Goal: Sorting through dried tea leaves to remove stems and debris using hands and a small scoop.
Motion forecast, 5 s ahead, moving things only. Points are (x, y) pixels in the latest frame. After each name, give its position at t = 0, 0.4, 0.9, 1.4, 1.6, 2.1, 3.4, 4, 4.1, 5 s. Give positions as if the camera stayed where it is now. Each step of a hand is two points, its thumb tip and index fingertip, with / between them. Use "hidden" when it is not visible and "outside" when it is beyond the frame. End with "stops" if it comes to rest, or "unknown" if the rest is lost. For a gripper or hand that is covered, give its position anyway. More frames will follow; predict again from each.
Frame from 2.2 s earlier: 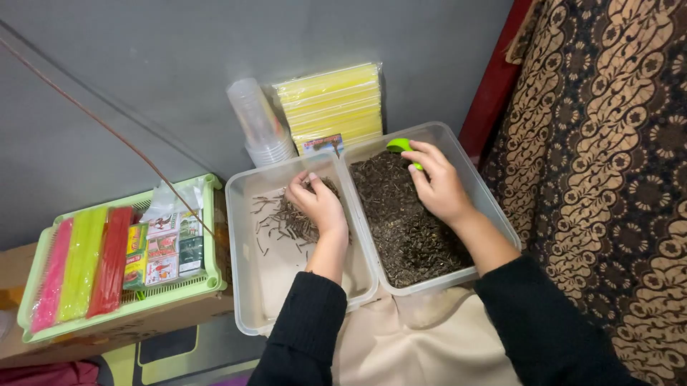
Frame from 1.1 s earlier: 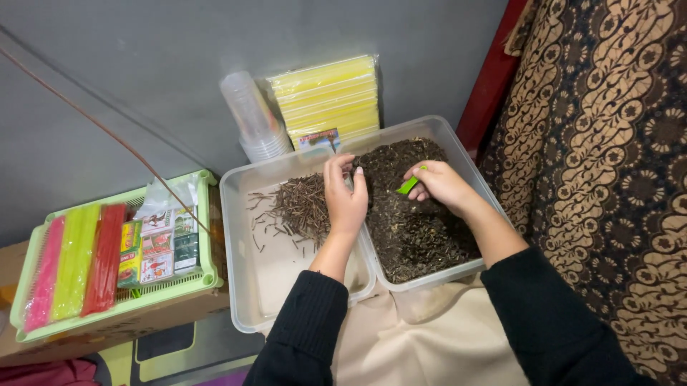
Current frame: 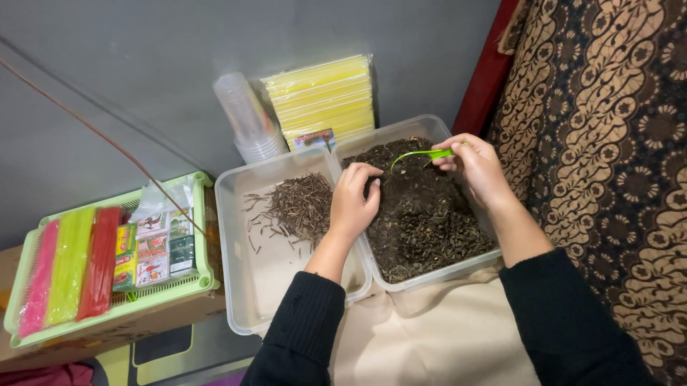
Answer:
small green plastic scoop: (420, 154) (436, 135) (403, 223) (397, 157) (412, 146) (425, 159) (388, 180) (397, 173) (399, 171) (406, 150)
left hand: (376, 182)/(381, 175) (375, 181)/(380, 174) (353, 172)/(353, 163) (349, 170)/(348, 161) (350, 171)/(349, 162) (361, 177)/(366, 166) (341, 176)/(336, 159) (351, 175)/(354, 164) (366, 182)/(370, 174) (351, 164)/(350, 162)
right hand: (453, 143)/(440, 144) (462, 139)/(450, 133) (406, 188)/(397, 201) (409, 158)/(402, 153) (432, 147)/(422, 138) (442, 137)/(437, 133) (390, 175)/(386, 175) (414, 157)/(404, 158) (419, 154)/(409, 154) (418, 157)/(405, 151)

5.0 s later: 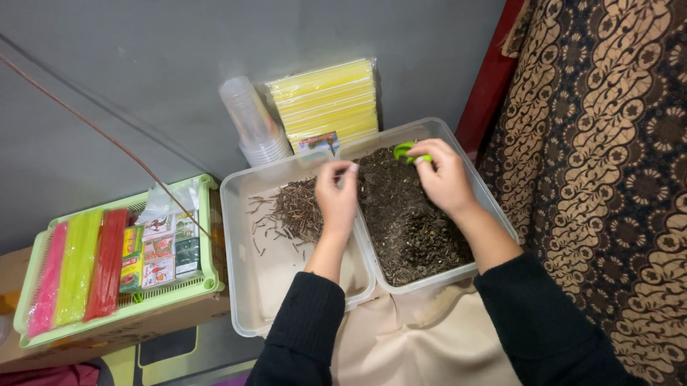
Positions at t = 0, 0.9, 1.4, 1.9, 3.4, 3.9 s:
small green plastic scoop: (409, 152) (380, 179) (385, 184) (414, 173) (398, 153) (371, 197)
left hand: (354, 166)/(353, 165) (318, 169)/(301, 167) (322, 171)/(307, 166) (373, 186)/(380, 177) (320, 175)/(296, 173) (328, 175)/(306, 168)
right hand: (421, 159)/(408, 154) (387, 181)/(378, 178) (391, 176)/(386, 176) (437, 149)/(428, 149) (410, 161)/(398, 156) (376, 198)/(370, 196)

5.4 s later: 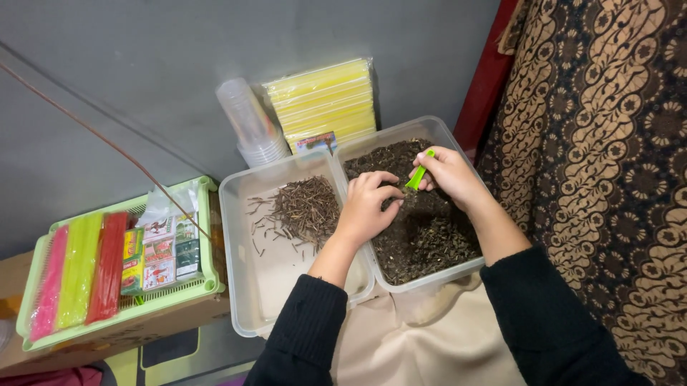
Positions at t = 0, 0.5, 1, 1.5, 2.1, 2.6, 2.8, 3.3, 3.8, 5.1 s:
small green plastic scoop: (414, 181) (418, 166) (415, 180) (414, 183) (416, 175) stops
left hand: (399, 205)/(400, 200) (340, 167)/(341, 166) (386, 181)/(385, 181) (390, 190)/(390, 195) (327, 170)/(314, 164) (405, 194)/(404, 191) (404, 190)/(401, 196) (319, 167)/(314, 166) (392, 183)/(392, 184) (335, 171)/(326, 167)
right hand: (417, 154)/(413, 164) (428, 144)/(422, 149) (428, 146)/(421, 154) (421, 150)/(415, 159) (432, 143)/(425, 151) stops

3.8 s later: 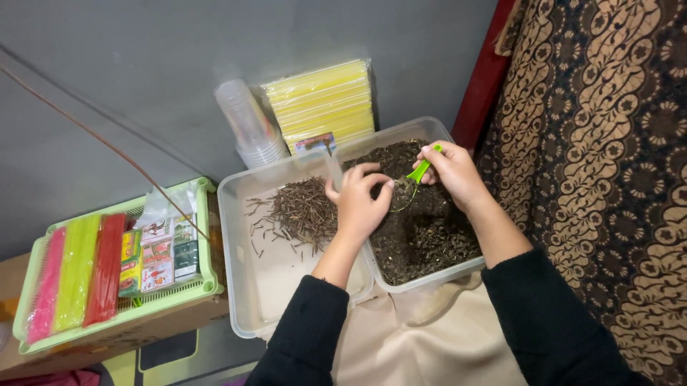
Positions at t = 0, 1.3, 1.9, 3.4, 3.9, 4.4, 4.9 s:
small green plastic scoop: (413, 178) (416, 176) (413, 181) (411, 184) (444, 188) (392, 189) (407, 225)
left hand: (390, 184)/(391, 184) (333, 172)/(325, 167) (398, 199)/(396, 196) (358, 174)/(339, 159) (361, 181)/(337, 160) (349, 173)/(333, 164) (349, 174)/(337, 167)
right hand: (423, 148)/(417, 157) (428, 147)/(421, 154) (420, 152)/(416, 162) (419, 156)/(415, 156) (444, 157)/(438, 156) (401, 176)/(399, 167) (416, 195)/(410, 196)

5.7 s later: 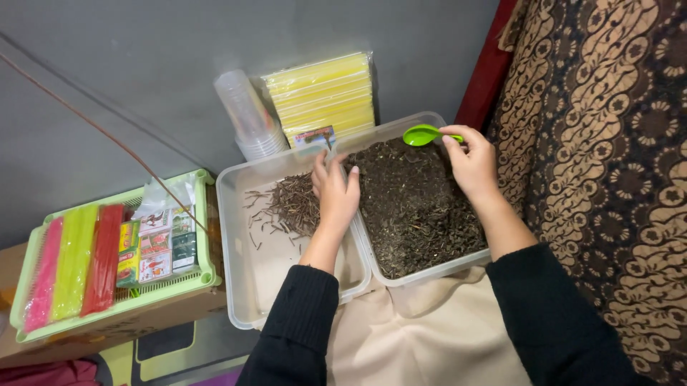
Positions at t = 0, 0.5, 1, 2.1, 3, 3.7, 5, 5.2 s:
small green plastic scoop: (429, 134) (391, 166) (411, 147) (411, 178) (412, 137) (416, 165) (410, 174) (408, 177)
left hand: (355, 169)/(345, 157) (357, 169)/(355, 157) (356, 172)/(355, 160) (361, 176)/(362, 166) (362, 177)/(363, 167) (366, 177)/(365, 168) (384, 185)/(386, 171) (384, 185)/(384, 184)
right hand: (446, 137)/(440, 128) (402, 180)/(394, 173) (429, 151)/(420, 142) (422, 159)/(419, 158) (421, 155)/(413, 141) (424, 150)/(416, 155) (423, 144)/(415, 156) (417, 148)/(410, 160)

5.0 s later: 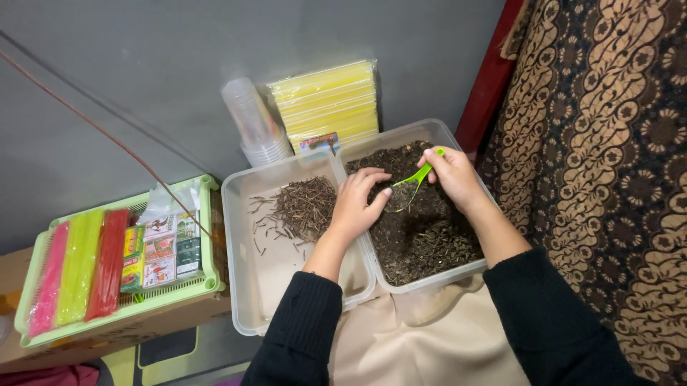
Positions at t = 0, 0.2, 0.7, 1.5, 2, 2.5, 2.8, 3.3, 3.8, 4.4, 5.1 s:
small green plastic scoop: (414, 180) (412, 184) (413, 181) (436, 134) (432, 140) (425, 157) (426, 169) (427, 170) (419, 180) (419, 179) (439, 142)
left hand: (388, 192)/(390, 178) (388, 191)/(389, 190) (386, 190)/(384, 192) (373, 178)/(375, 179) (338, 166)/(331, 162) (318, 173)/(306, 169) (360, 175)/(360, 171) (380, 187)/(383, 175) (400, 206)/(399, 190) (397, 205)/(395, 190) (310, 171)/(287, 172)
right hand: (427, 150)/(419, 162) (422, 154)/(414, 167) (424, 153)/(417, 165) (445, 147)/(441, 132) (435, 155)/(435, 141) (436, 166)/(431, 159) (442, 161)/(434, 160) (452, 153)/(441, 156) (438, 160)/(429, 163) (437, 160)/(428, 162) (451, 152)/(440, 143)

